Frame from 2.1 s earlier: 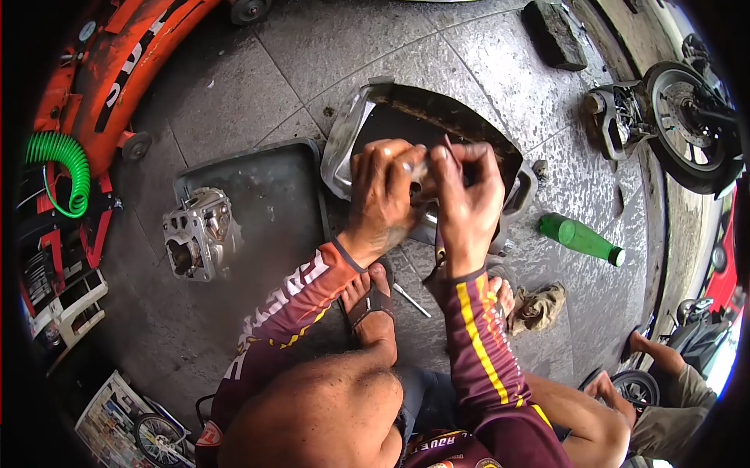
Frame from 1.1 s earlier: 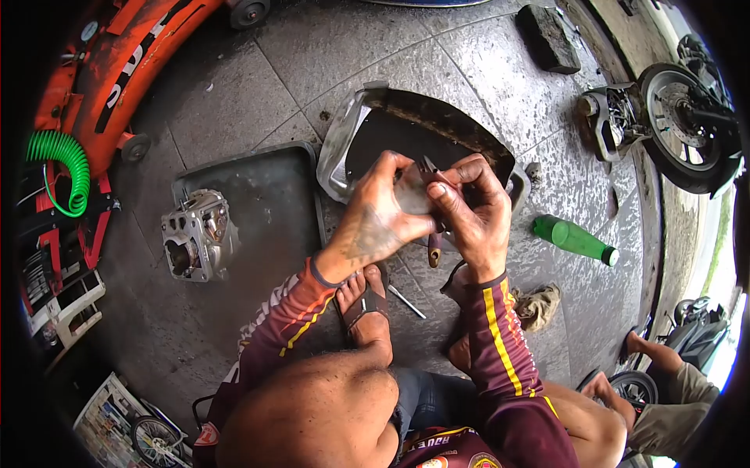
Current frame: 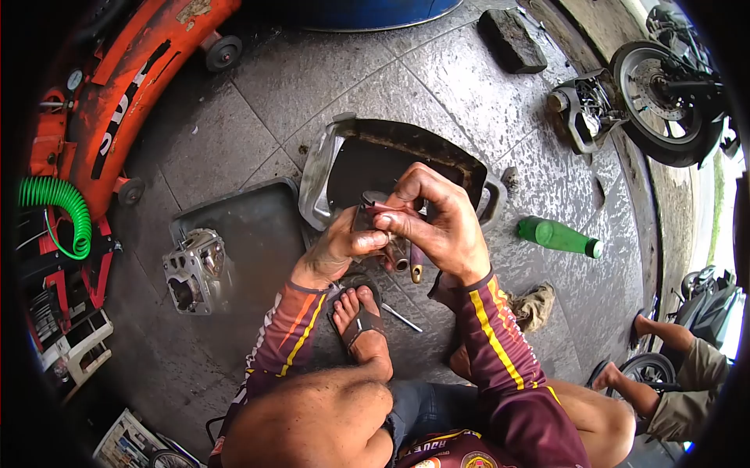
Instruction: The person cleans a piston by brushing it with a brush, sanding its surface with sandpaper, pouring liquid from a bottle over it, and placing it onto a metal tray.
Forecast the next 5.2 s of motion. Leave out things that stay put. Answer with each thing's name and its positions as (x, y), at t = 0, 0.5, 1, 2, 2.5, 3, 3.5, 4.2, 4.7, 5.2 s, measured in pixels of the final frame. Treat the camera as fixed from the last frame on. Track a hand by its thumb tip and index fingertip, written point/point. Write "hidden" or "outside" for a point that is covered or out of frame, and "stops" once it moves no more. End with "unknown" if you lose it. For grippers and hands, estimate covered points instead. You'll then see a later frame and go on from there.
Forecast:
silver metal piston: (375, 220) (374, 225) (376, 219) (353, 180) (353, 193) (351, 194) (345, 184) (341, 192) (339, 196) (346, 204)
folded reddish sandpaper: (384, 208) (391, 210) (429, 179) (359, 176) (363, 165) (362, 159) (351, 175) (349, 176) (347, 177) (342, 174)
left hand: (376, 235)/(403, 214) (381, 245)/(406, 216) (395, 263)/(391, 200) (373, 197)/(340, 169) (375, 201)/(348, 177) (372, 195)/(344, 175) (367, 189)/(338, 166) (365, 194)/(331, 172) (368, 200)/(327, 174) (372, 208)/(339, 184)
right hand: (375, 222)/(398, 208) (382, 222)/(402, 215) (418, 190)/(435, 190) (347, 239)/(345, 197) (353, 215)/(360, 171) (360, 199)/(357, 165) (344, 210)/(348, 169) (353, 210)/(350, 173) (357, 208)/(352, 165) (357, 205)/(351, 165)

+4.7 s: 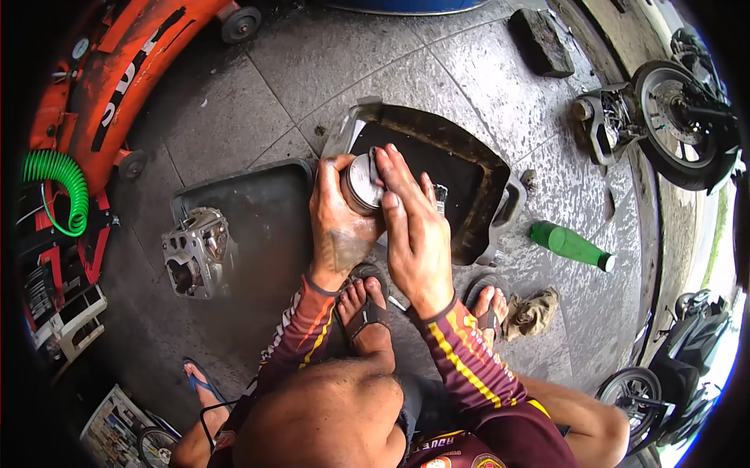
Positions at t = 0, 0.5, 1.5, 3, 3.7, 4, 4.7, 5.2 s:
folded reddish sandpaper: (376, 166) (370, 163) (372, 182) (368, 156) (381, 178) (369, 160) (386, 176) (371, 158)
left hand: (393, 192)/(351, 160) (395, 201)/(363, 172) (375, 181)/(357, 162) (392, 190)/(370, 169) (382, 190)/(352, 163) (393, 195)/(352, 162) (383, 189)/(362, 163) (385, 195)/(370, 171)
right hand: (385, 201)/(382, 154) (384, 198)/(381, 154) (374, 233)/(369, 194) (381, 194)/(380, 153) (376, 229)/(372, 183) (386, 197)/(383, 154) (376, 227)/(375, 180) (377, 204)/(378, 160)

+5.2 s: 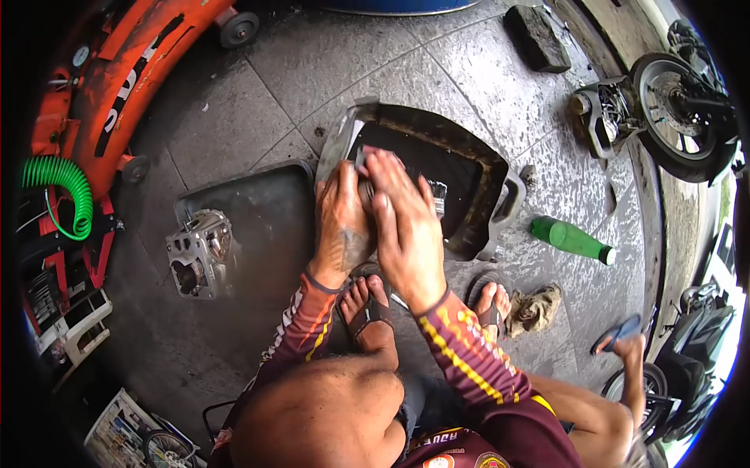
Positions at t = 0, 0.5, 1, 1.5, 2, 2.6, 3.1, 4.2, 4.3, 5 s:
silver metal piston: (366, 187) (372, 190) (364, 190) (364, 174) (359, 169) (367, 162) (380, 153) (396, 167) (397, 167) (406, 182)
folded reddish sandpaper: (368, 157) (376, 156) (372, 160) (407, 155) (407, 155) (407, 155) hidden hidden hidden hidden
green plastic bottle: (571, 239) (571, 239) (571, 239) (571, 239) (571, 239) (568, 219) (565, 241) (547, 238) (542, 236) (568, 210)
left hand: (383, 193)/(367, 169) (395, 196)/(373, 174) (385, 192)/(358, 169) (392, 192)/(377, 161) (305, 153)/(375, 148) (325, 147)/(378, 141) (342, 137)/(377, 133) (412, 185)/(392, 140) (412, 189)/(392, 141) (371, 146)/(420, 151)
right hand: (374, 201)/(374, 157) (385, 197)/(380, 159) (380, 203)/(376, 164) (445, 212)/(441, 185) (580, 300)/(594, 271) (543, 222)/(568, 208) (569, 242)/(591, 204) (581, 232)/(602, 191) (579, 234)/(598, 191) (610, 215)/(632, 155)

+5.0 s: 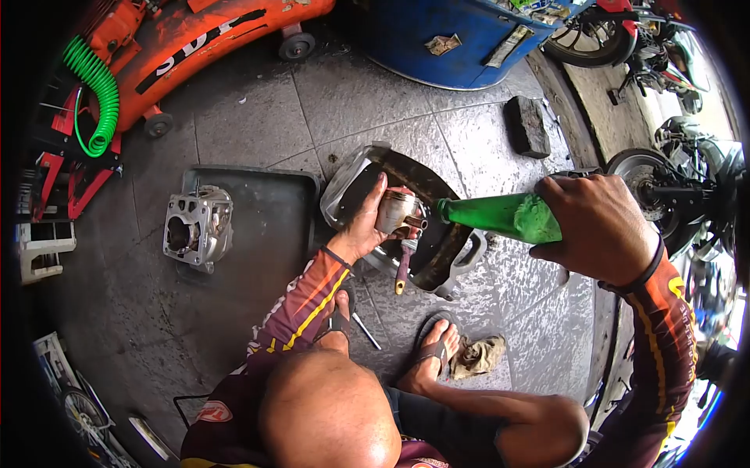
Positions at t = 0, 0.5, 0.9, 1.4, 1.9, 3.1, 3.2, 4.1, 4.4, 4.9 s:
silver metal piston: (397, 212) (403, 219) (406, 213) (406, 225) (407, 219) (407, 212) (407, 215) (401, 210) (401, 211) (395, 212)
green plastic bottle: (506, 216) (493, 212) (495, 213) (487, 218) (483, 223) (470, 225) (475, 226) (497, 221) (494, 228) (487, 232)
left hand: (380, 177)/(413, 192) (392, 185)/(411, 196) (424, 221)/(412, 197) (386, 189)/(415, 207) (422, 222)/(415, 201) (421, 234)/(412, 191) (420, 234)/(411, 187) (413, 234)/(406, 180) (414, 235)/(407, 188) (400, 225)/(396, 169)
right hand: (542, 241)/(561, 203) (540, 236)/(553, 204) (545, 236)/(558, 203) (543, 242)/(556, 205) (539, 242)/(550, 205) (532, 251)/(543, 207) (535, 250)/(544, 209) (563, 249)/(567, 201) (562, 254)/(567, 207) (549, 258)/(559, 215)

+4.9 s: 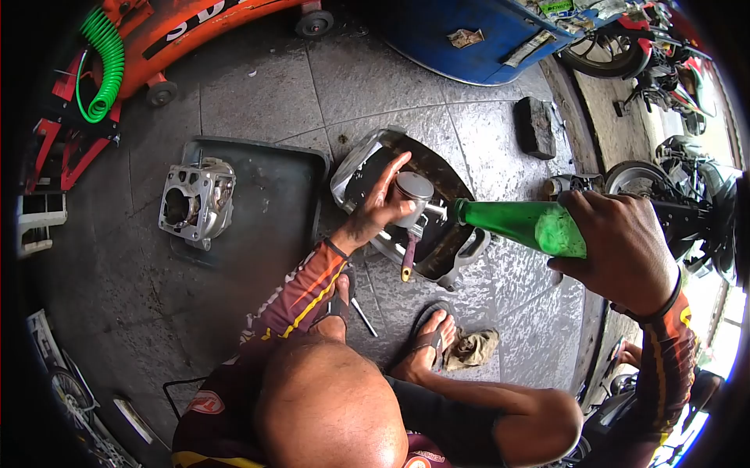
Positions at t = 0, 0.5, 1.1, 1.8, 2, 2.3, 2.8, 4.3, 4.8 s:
green plastic bottle: (527, 223) (522, 222) (519, 220) (509, 224) (507, 223) (509, 216) (512, 220) (511, 227) (510, 228)
left hand: (416, 211)/(413, 155) (408, 181)/(422, 195) (414, 187)/(422, 185) (399, 168)/(417, 190) (417, 183)/(422, 184) (410, 178)/(420, 181) (404, 185)/(418, 179) (416, 195)/(407, 172) (413, 210)/(407, 163)
right hand: (566, 255)/(580, 215) (565, 253)/(575, 209) (569, 257)/(565, 192) (557, 257)/(551, 197) (557, 254)/(548, 195) (550, 252)/(548, 190) (550, 247)/(563, 208) (545, 256)/(554, 214) (541, 258)/(550, 218)

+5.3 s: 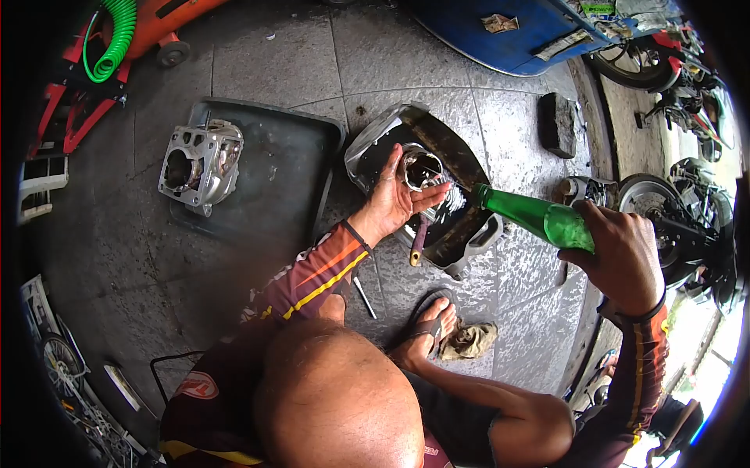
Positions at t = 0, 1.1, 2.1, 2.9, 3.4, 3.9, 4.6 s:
silver metal piston: (421, 170) (435, 181) (424, 171) (418, 164) (425, 169) stops
green plastic bottle: (538, 216) (548, 235) (546, 226) (551, 208) (553, 211) (540, 217) (542, 232)
left hand: (394, 145)/(432, 156) (449, 201)/(436, 154) (406, 153)/(423, 158) (391, 147)/(432, 164) (396, 153)/(444, 177) (404, 150)/(444, 177) (400, 149)/(444, 169)
right hand: (569, 255)/(584, 215) (573, 269)/(588, 232) (581, 262)/(595, 221) (582, 249)/(595, 206) (583, 249)/(596, 210) (576, 256)/(591, 216) (575, 270)/(590, 227)

